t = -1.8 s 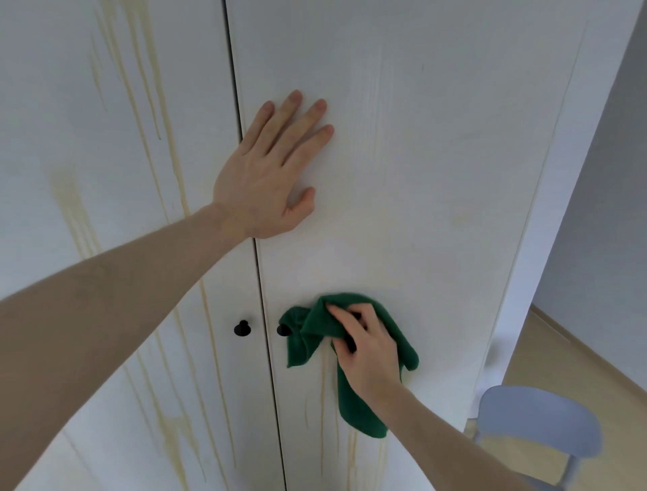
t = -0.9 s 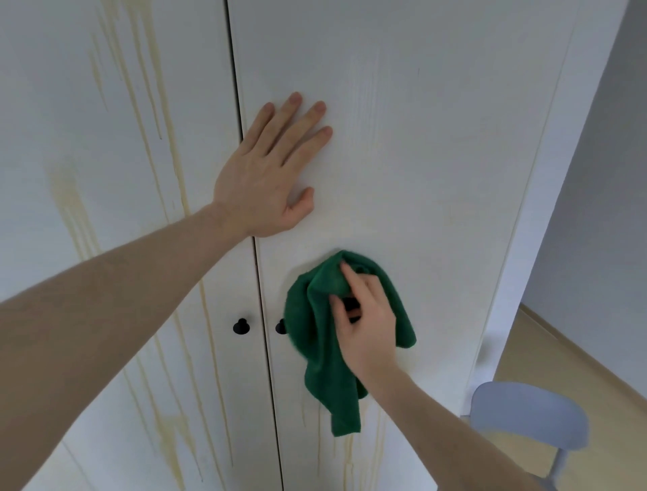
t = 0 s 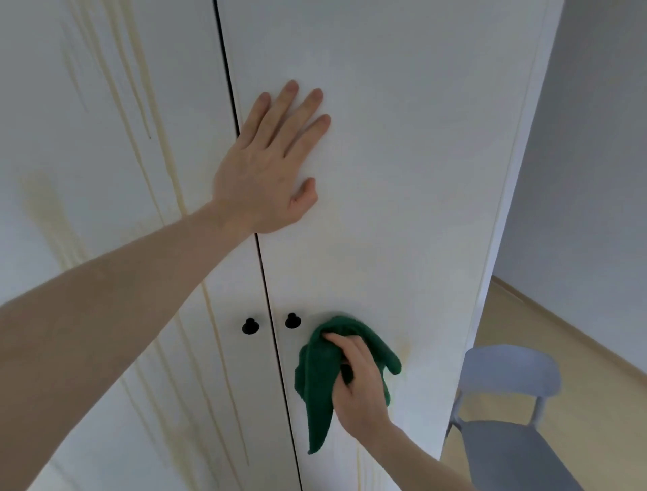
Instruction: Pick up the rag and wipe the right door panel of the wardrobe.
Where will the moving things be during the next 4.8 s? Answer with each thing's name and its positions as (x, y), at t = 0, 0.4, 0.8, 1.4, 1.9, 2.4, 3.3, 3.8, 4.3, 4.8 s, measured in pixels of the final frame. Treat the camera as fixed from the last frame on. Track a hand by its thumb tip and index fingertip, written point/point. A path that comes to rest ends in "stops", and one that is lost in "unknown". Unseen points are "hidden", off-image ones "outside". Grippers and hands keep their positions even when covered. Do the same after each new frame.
green rag: (332, 370) (326, 384) (413, 370) (276, 404) (377, 389) (398, 372) (411, 387) (380, 387) (294, 408) (426, 391)
right hand: (332, 365)/(321, 339) (311, 376)/(313, 356) (422, 344)/(427, 328) (286, 374)/(289, 358) (396, 366)/(395, 349) (405, 370)/(410, 356) (438, 364)/(438, 349) (395, 371)/(405, 354) (316, 383)/(314, 366) (452, 366)/(451, 346)

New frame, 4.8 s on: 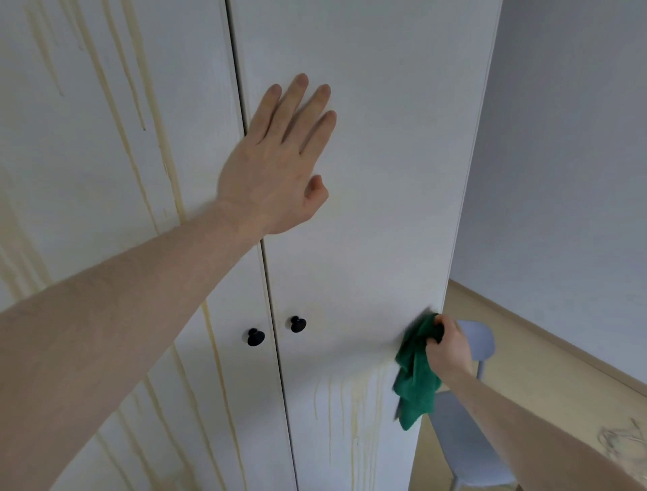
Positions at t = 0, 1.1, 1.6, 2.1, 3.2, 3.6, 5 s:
green rag: (417, 370) (401, 386) (370, 396) (324, 404) (317, 388) (357, 385) (396, 383)
right hand: (435, 341)/(431, 324) (424, 356)/(419, 338) (384, 377)/(383, 356) (345, 376)/(341, 361) (329, 358)/(332, 343) (377, 359)/(375, 346) (414, 347)/(411, 331)

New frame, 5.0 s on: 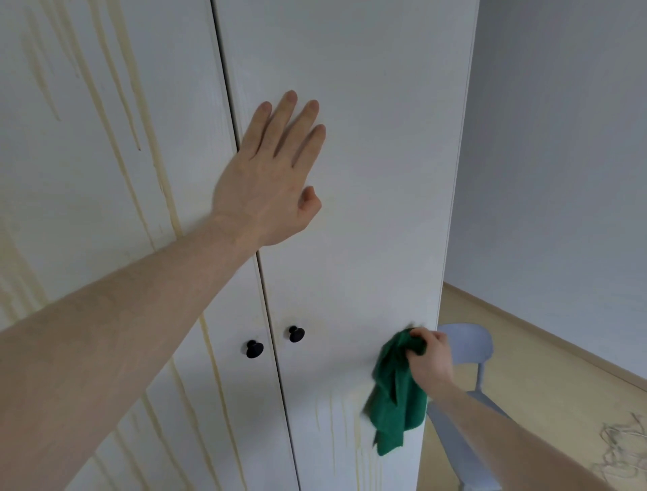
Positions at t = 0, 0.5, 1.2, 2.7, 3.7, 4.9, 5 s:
green rag: (396, 390) (363, 381) (392, 394) (359, 427) (411, 367) (404, 389) (397, 390)
left hand: (308, 181)/(315, 117) (309, 182)/(314, 119) (309, 183)/(316, 117) (325, 264)/(334, 210) stops
right hand: (413, 353)/(409, 337) (378, 356)/(378, 340) (408, 362)/(405, 348) (375, 397)/(376, 388) (427, 355)/(423, 341) (419, 366)/(418, 351) (413, 370)/(412, 355)

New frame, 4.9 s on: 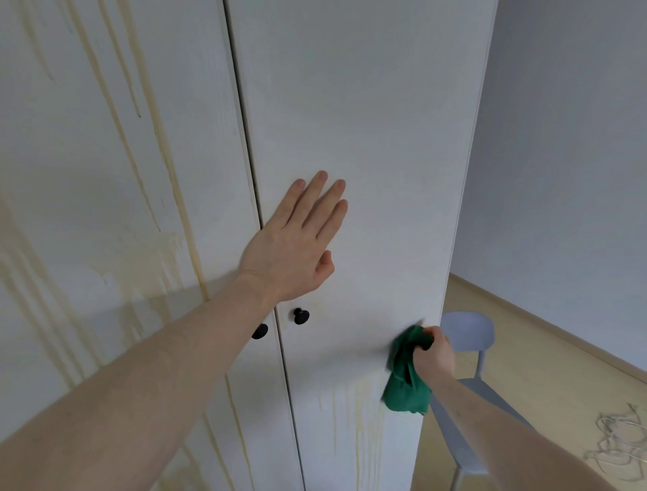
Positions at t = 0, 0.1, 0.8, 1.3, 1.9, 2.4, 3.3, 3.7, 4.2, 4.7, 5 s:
green rag: (406, 373) (400, 373) (324, 418) (416, 370) (307, 417) (416, 366) (364, 401) (395, 375) (318, 403) (408, 376) (388, 388)
right hand: (423, 351)/(421, 336) (416, 355)/(416, 340) (348, 381)/(343, 362) (429, 365)/(428, 347) (333, 378)/(334, 361) (431, 352)/(433, 337) (386, 366)/(390, 346) (404, 353)/(408, 339) (330, 387)/(330, 373) (422, 352)/(426, 334) (398, 376)/(398, 360)

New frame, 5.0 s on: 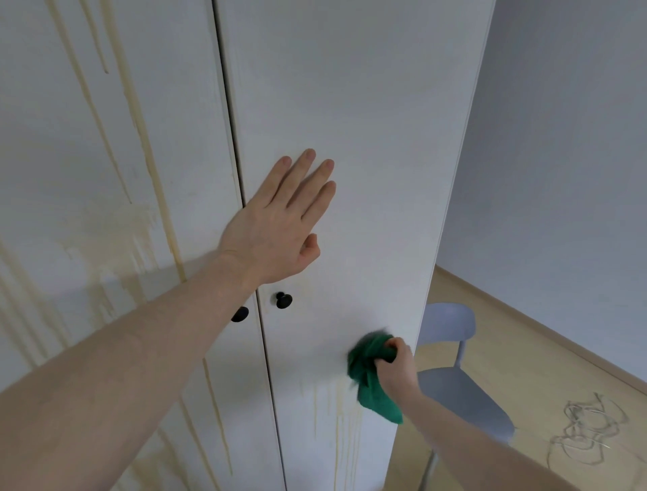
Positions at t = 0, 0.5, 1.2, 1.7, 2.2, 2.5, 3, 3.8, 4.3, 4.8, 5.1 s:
green rag: (370, 375) (294, 407) (383, 369) (280, 415) (379, 377) (360, 377) (292, 407) (363, 374) (305, 394) (373, 379) (395, 367)
left hand: (314, 227)/(329, 171) (315, 228)/(328, 172) (318, 228)/(331, 171) (316, 228)/(329, 171) (315, 227)/(329, 171) (316, 227)/(329, 171) (317, 227)/(330, 172) (312, 227)/(324, 172) (296, 318)/(316, 309) (307, 318)/(313, 311) (312, 314)/(311, 309)
right hand: (381, 364)/(381, 348) (306, 385)/(304, 369) (400, 359)/(397, 340) (305, 384)/(305, 368) (398, 356)/(398, 336) (374, 357)/(380, 345) (312, 369)/(314, 355) (378, 358)/(375, 345) (326, 370)/(325, 359) (394, 346)/(389, 337) (405, 335)/(406, 329)

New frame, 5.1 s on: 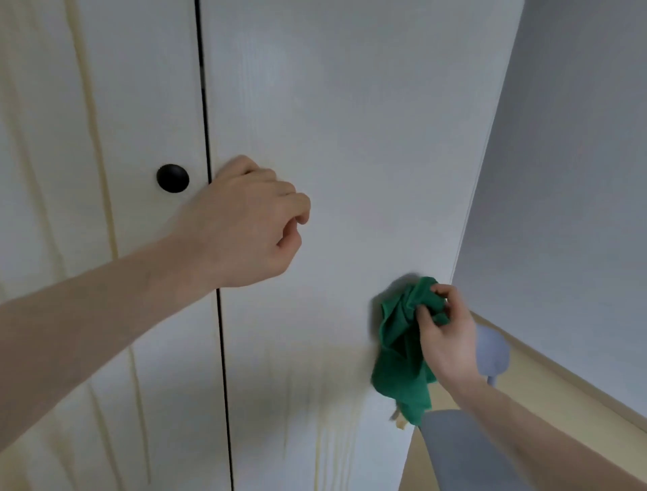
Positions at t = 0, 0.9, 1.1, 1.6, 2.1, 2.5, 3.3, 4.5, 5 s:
green rag: (404, 349) (402, 401) (417, 397) (319, 367) (413, 365) (314, 389) (414, 394) (419, 396) (270, 444)
left hand: (288, 221)/(290, 222) (221, 374)/(240, 298) (247, 373)/(256, 289) (216, 376)/(235, 287) stops
right hand: (422, 307)/(425, 293) (429, 338)/(423, 336) (442, 319)/(428, 307) (295, 333)/(298, 289) (416, 315)/(431, 285) (291, 365)/(291, 323) (421, 341)/(417, 305) (412, 346)/(417, 310) (264, 408)/(265, 357)

